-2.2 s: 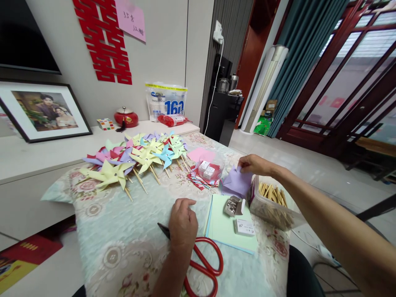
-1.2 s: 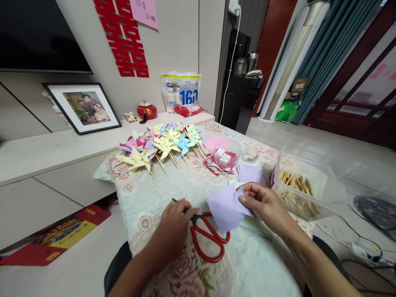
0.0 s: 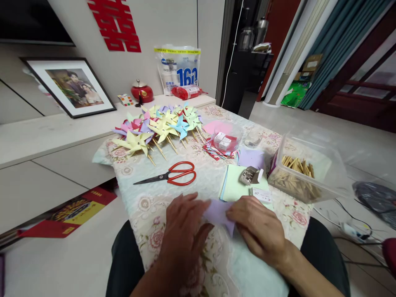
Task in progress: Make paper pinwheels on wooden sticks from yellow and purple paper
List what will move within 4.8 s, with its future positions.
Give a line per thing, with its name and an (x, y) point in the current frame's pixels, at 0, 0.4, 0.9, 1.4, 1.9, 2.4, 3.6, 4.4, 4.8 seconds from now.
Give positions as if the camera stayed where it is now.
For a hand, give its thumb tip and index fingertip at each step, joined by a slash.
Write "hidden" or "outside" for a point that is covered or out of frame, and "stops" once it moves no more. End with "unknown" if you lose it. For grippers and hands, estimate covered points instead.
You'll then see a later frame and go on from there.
purple paper square: (218, 214) (212, 231) (209, 222) (210, 221) (207, 223) (208, 225) (214, 221) (219, 227) (213, 240)
left hand: (204, 220)/(207, 206) (200, 241)/(209, 242) (198, 228)/(199, 232) (201, 233)/(207, 227) (204, 263)/(212, 240) (192, 265)/(202, 241) (204, 233)/(211, 223) (213, 225)/(218, 226) (210, 222)/(215, 231)
right hand: (239, 221)/(226, 220) (229, 242)/(218, 234) (220, 226)/(214, 212) (220, 225)/(214, 215) (221, 250)/(211, 235) (235, 249)/(219, 238) (229, 230)/(224, 225) (230, 243)/(217, 238) (216, 271)/(212, 239)

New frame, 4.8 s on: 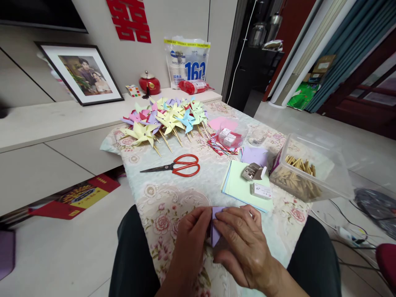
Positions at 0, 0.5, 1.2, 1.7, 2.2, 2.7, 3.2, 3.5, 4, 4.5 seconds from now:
purple paper square: (216, 226) (217, 217) (215, 218) (216, 218) (217, 219) (215, 221) (211, 217) (201, 207) (189, 208) (193, 210)
left hand: (213, 210)/(218, 218) (208, 215)/(212, 199) (207, 236)/(215, 227) (217, 255)/(215, 229) (220, 259)/(215, 226) (210, 242)/(207, 220) (202, 237)/(205, 217) (194, 220)/(182, 197) (194, 211)/(193, 211) (190, 213)/(190, 219)
right hand: (218, 252)/(215, 224) (227, 216)/(221, 209) (223, 235)/(216, 232) (222, 252)/(217, 230) (227, 247)/(221, 229) (225, 236)/(221, 220) (224, 231)/(214, 227) (214, 198)/(209, 205) (194, 177)/(194, 186) (190, 171)/(185, 170)

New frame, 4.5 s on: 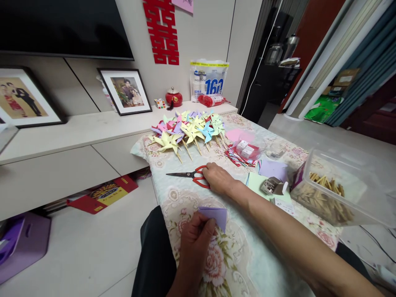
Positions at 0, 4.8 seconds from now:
purple paper square: (216, 217) (226, 208)
left hand: (214, 219)/(212, 226) (229, 210)/(227, 206)

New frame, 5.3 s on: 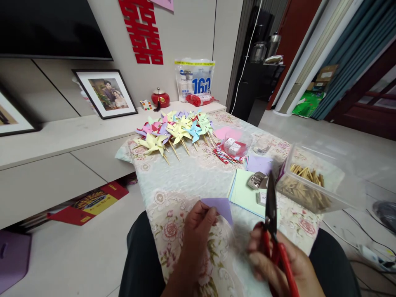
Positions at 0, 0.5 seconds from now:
red-handled scissors: (271, 231) (247, 200)
right hand: (251, 255)/(248, 241) (234, 205)/(236, 202)

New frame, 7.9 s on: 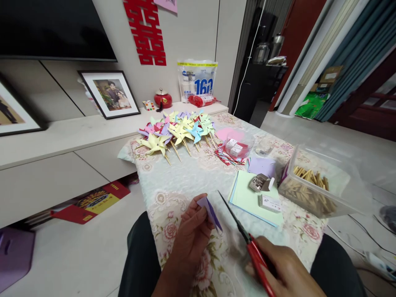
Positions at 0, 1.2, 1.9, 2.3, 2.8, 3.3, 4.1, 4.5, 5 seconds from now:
purple paper square: (210, 211) (192, 164) (230, 194) (239, 197) (240, 199) (232, 196) (243, 198) (243, 197) (236, 197)
red-handled scissors: (250, 243) (201, 204) (187, 189) stops
left hand: (208, 208)/(206, 197) (188, 166)/(183, 168) (226, 191)/(222, 184) (238, 198)/(234, 186) (242, 201)/(236, 188) (230, 190)/(227, 192) (240, 198)/(237, 195) (236, 194)/(240, 193) (244, 203)/(238, 194)
right hand: (243, 251)/(248, 261) (209, 219)/(203, 208) (247, 184)/(239, 185) (244, 189)/(239, 187) (245, 190)/(238, 189) (245, 198)/(234, 190) (247, 193)/(244, 190) (248, 193)/(245, 192) (243, 202)/(240, 195)

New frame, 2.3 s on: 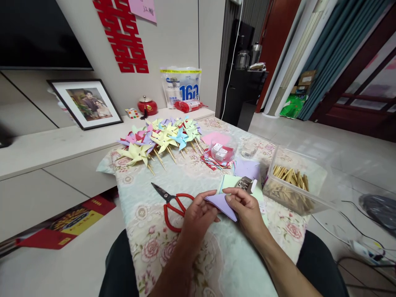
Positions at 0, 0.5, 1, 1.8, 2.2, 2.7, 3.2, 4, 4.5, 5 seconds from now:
purple paper square: (222, 205) (222, 207) (214, 205) (224, 206) (224, 205) (217, 205) (220, 217) (223, 202) (216, 200) (215, 200)
left hand: (219, 207)/(217, 193) (222, 209)/(219, 195) (211, 199)/(210, 201) (219, 207)/(219, 203) (216, 203)/(222, 201) (224, 212)/(221, 202) (222, 216)/(217, 204) (215, 199)/(215, 194) (222, 196)/(217, 189) (219, 199)/(215, 196)
right hand: (226, 196)/(223, 193) (226, 197)/(221, 196) (226, 206)/(216, 197) (228, 200)/(226, 197) (228, 200)/(227, 199) (223, 210)/(222, 202) (228, 203)/(227, 188) (236, 198)/(240, 186) (245, 194)/(239, 187) (240, 197)/(234, 191)

